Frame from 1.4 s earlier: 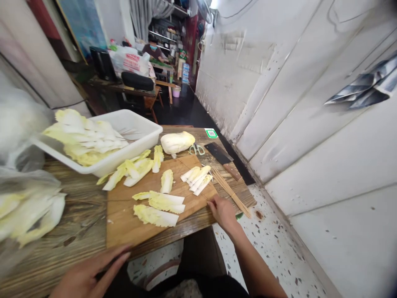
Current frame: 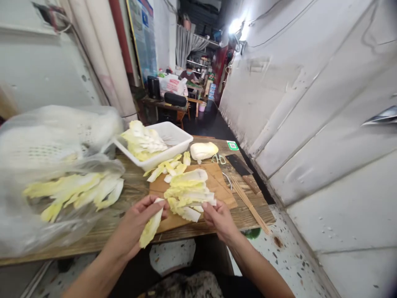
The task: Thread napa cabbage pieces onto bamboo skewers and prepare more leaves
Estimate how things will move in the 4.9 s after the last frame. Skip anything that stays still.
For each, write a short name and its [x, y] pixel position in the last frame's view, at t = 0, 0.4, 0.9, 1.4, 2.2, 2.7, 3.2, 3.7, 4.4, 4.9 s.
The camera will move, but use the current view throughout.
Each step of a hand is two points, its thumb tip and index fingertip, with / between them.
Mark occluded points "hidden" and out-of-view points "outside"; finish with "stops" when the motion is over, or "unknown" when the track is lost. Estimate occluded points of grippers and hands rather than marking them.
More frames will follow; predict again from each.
bamboo skewer of napa cabbage pieces: [189, 190] [185, 202] [191, 238] [195, 253] [192, 256] [192, 257] [191, 256] [192, 257] [193, 257] [191, 262]
small napa cabbage leaf piece: [151, 226] [129, 234] [157, 232] [159, 239] [163, 246] [163, 247] [163, 248] [165, 251] hidden hidden
left hand: [169, 200]/[162, 205] [137, 210]/[139, 208] [153, 230]/[158, 226] [146, 253]/[165, 233] [145, 267]/[163, 238] unknown
right hand: [204, 203]/[202, 205] [196, 213]/[195, 220] [210, 240]/[200, 231] [220, 255]/[208, 235] [218, 256]/[206, 243] [221, 264]/[207, 243] [221, 261]/[206, 244] [221, 262]/[206, 246] [224, 263]/[207, 247] [223, 264]/[205, 250]

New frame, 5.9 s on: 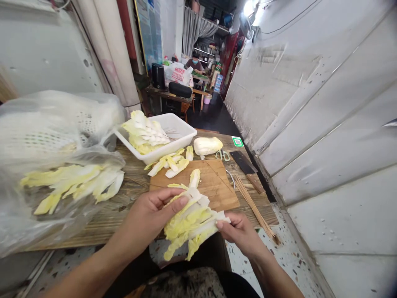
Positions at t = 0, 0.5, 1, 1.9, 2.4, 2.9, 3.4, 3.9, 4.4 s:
bamboo skewer of napa cabbage pieces: [194, 225] [195, 228] [204, 219] [204, 231] [206, 229] stops
small napa cabbage leaf piece: [180, 201] [181, 202] [185, 213] [179, 223] [182, 224] stops
left hand: [188, 199]/[191, 191] [189, 197]/[189, 191] [174, 220]/[187, 213] [154, 249]/[174, 231] [156, 251]/[175, 231] [158, 249]/[180, 228] [159, 247]/[179, 227] [163, 244]/[174, 235] [160, 246]/[179, 228]
right hand: [217, 221]/[224, 234] [220, 224]/[229, 238] [227, 232]/[218, 224] [231, 247]/[219, 230] [231, 245]/[220, 229] [231, 250]/[220, 231] stops

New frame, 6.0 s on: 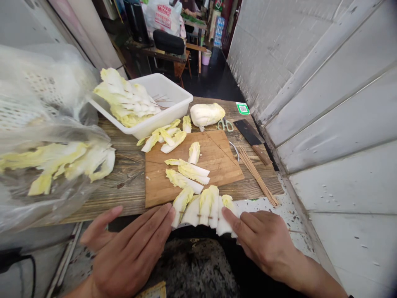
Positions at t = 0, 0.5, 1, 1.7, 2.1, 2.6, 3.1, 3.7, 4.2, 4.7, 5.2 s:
bamboo skewer of napa cabbage pieces: [208, 209] [205, 209] [203, 211] [205, 214] [205, 213] [204, 200] [190, 159] [152, 172] [157, 149] [154, 148] [154, 156]
small napa cabbage leaf piece: [181, 205] [181, 205] [178, 210] [181, 215] [182, 214] [187, 199] [173, 144] [127, 171] [144, 135] [130, 129] [134, 144]
left hand: [157, 229]/[172, 218] [154, 234]/[174, 215] [160, 226]/[172, 212] [152, 238]/[178, 214] [148, 242]/[177, 218] [163, 205]/[162, 183] [150, 183]/[153, 163] [117, 170]/[129, 156] [144, 176]/[145, 168] [167, 182]/[170, 170] [167, 181]/[168, 178]
right hand: [237, 230]/[224, 211] [235, 227]/[222, 209] [234, 227]/[220, 210] [234, 230]/[220, 213] [233, 228]/[220, 212] [226, 203]/[223, 205] [208, 188]/[201, 172] [189, 200]/[184, 205] [185, 184]/[178, 190] [177, 189]/[171, 200] [178, 191]/[172, 198]

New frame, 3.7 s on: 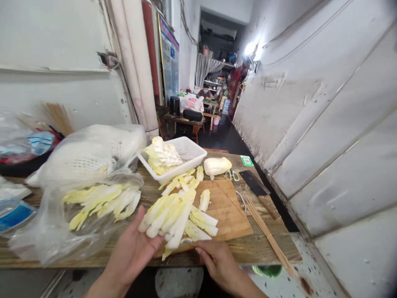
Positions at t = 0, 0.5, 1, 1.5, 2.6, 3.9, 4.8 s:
bamboo skewer of napa cabbage pieces: [171, 215] [180, 196] [180, 195] [176, 201] [182, 187] [190, 145] [216, 173]
small napa cabbage leaf piece: [153, 213] [174, 184] [169, 180] [165, 190] [172, 178] [184, 133] [212, 159]
left hand: [148, 211]/[157, 199] [169, 218]/[167, 211] [187, 224]/[187, 215] [184, 224]/[183, 223] [178, 218]/[179, 209] [169, 231]/[175, 224] [190, 201]/[190, 197]
right hand: [198, 251]/[191, 257] [198, 230]/[190, 237] [191, 234]/[183, 246] [190, 238]/[182, 247] [207, 211]/[202, 217] [203, 154]/[203, 159] [234, 190]/[229, 192]

